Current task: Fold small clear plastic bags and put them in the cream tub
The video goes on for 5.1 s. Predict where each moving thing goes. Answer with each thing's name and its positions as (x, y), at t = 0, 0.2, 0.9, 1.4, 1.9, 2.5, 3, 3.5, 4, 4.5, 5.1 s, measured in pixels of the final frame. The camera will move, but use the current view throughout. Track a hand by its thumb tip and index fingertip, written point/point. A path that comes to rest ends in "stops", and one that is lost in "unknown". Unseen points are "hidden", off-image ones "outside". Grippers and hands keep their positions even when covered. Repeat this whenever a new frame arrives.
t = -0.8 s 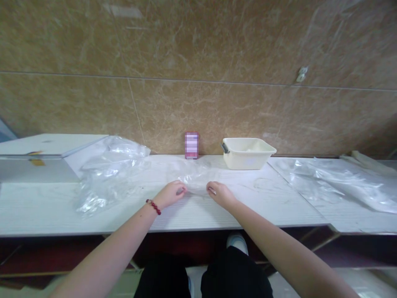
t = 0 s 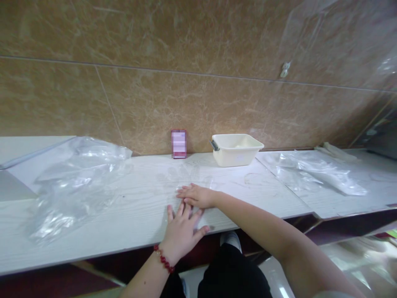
left hand: (209, 228)/(204, 209) (208, 228)/(205, 208) (206, 229)/(206, 206) (184, 180)/(183, 171) (189, 184)/(193, 177) (178, 166)/(177, 160) (174, 189)/(171, 172) (203, 202)/(203, 185) (204, 200)/(205, 189) (200, 187)/(200, 181) (196, 183)/(195, 184)
right hand: (186, 201)/(177, 197) (188, 196)/(180, 188) (197, 161)/(196, 154) (185, 200)/(189, 185) (183, 199)/(189, 184) (184, 199)/(189, 183) (203, 176)/(203, 172) (210, 178)/(215, 177) (213, 175)/(212, 176) (204, 177)/(204, 172) (203, 178)/(201, 177)

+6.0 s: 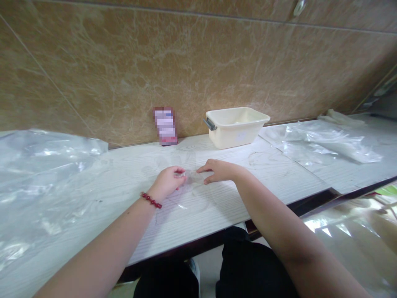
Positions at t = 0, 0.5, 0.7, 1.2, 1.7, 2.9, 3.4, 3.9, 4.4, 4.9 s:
small clear plastic bag: (183, 176) (183, 178) (183, 178) (179, 181) (175, 180) (170, 182) (171, 182) stops
left hand: (189, 178)/(187, 173) (191, 182)/(193, 172) (195, 195)/(199, 179) (162, 174)/(164, 173) (148, 171)/(140, 169) (156, 161)/(150, 158) (157, 162)/(155, 160) (154, 177)/(158, 173) (157, 180)/(160, 173) (157, 183)/(160, 170)
right hand: (205, 184)/(197, 172) (207, 186)/(196, 172) (207, 186)/(196, 171) (208, 186)/(198, 165) (191, 156)/(187, 155) (164, 171)/(161, 159) (167, 167)/(160, 159) (175, 169)/(171, 171) (175, 169)/(171, 171) (179, 166)/(175, 169)

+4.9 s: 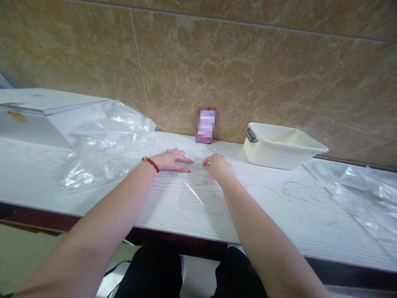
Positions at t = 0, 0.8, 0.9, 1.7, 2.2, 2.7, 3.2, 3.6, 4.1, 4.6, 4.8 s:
small clear plastic bag: (199, 177) (199, 177) (199, 177) (202, 176) (203, 181) (203, 177) (209, 160) (206, 161) (205, 163) (205, 163) (206, 166)
right hand: (208, 164)/(203, 166) (200, 166)/(199, 164) (202, 167)/(201, 164) (222, 177)/(216, 175) (221, 218)/(218, 218) (221, 195)/(217, 193) (218, 146)/(217, 150) (216, 148)/(219, 149) (220, 167)/(222, 158) (222, 165)/(222, 158) (223, 166)/(218, 161)

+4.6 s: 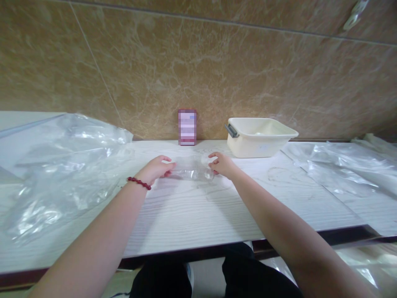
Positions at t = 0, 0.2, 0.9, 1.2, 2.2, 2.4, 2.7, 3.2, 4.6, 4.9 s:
left hand: (178, 165)/(174, 161) (180, 170)/(179, 166) (181, 166)/(179, 161) (181, 169)/(180, 163) (177, 165)/(174, 160) (178, 165)/(176, 160) (178, 171)/(176, 164) (179, 170)/(178, 162) (172, 164)/(169, 157) (171, 155)/(171, 154)
right hand: (210, 166)/(208, 159) (211, 166)/(206, 162) (211, 167)/(209, 156) (218, 161)/(215, 152) (211, 159)/(209, 152) (211, 159)/(209, 153) (212, 162)/(210, 155) (209, 162)/(209, 155) (213, 165)/(210, 159) (214, 160)/(211, 155)

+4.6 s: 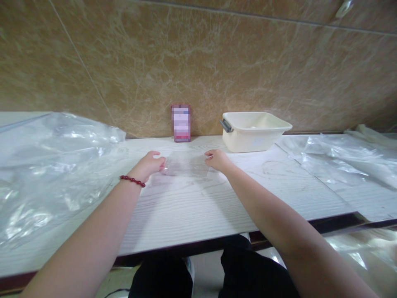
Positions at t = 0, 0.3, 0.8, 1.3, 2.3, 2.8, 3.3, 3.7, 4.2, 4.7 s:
small clear plastic bag: (185, 164) (187, 162) (188, 162) (190, 161) (188, 164) (192, 163) stops
left hand: (166, 162)/(163, 155) (165, 152)/(165, 151) (174, 155)/(171, 149) (176, 158)/(173, 152) (187, 167)/(183, 159) (201, 162)/(198, 154) (193, 163)/(190, 156) unknown
right hand: (208, 160)/(205, 155) (209, 155)/(206, 150) (208, 154)/(205, 151) (211, 149)/(207, 147) (190, 163)/(191, 153) (192, 168)/(191, 154) (194, 163)/(194, 153) (209, 163)/(210, 160) (207, 170)/(205, 171) (204, 164)/(202, 164)

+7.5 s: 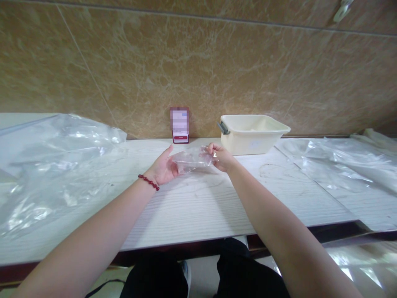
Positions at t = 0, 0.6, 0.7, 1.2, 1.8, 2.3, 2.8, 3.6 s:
small clear plastic bag: (192, 159) (194, 157) (194, 158) (193, 153) (187, 146) (189, 146) (189, 149) (191, 153)
left hand: (174, 147)/(189, 151) (179, 150)/(190, 153) (180, 152)/(190, 153) (180, 152)/(187, 146) (176, 149)/(181, 142) (183, 160)/(185, 143) (184, 164)/(186, 144) (181, 167)/(188, 148)
right hand: (206, 153)/(212, 152) (206, 154)/(215, 153) (206, 154)/(215, 153) (205, 146)/(208, 142) (199, 152)/(200, 156) (201, 150)/(205, 152) (203, 151)/(208, 147) (214, 138)/(207, 145)

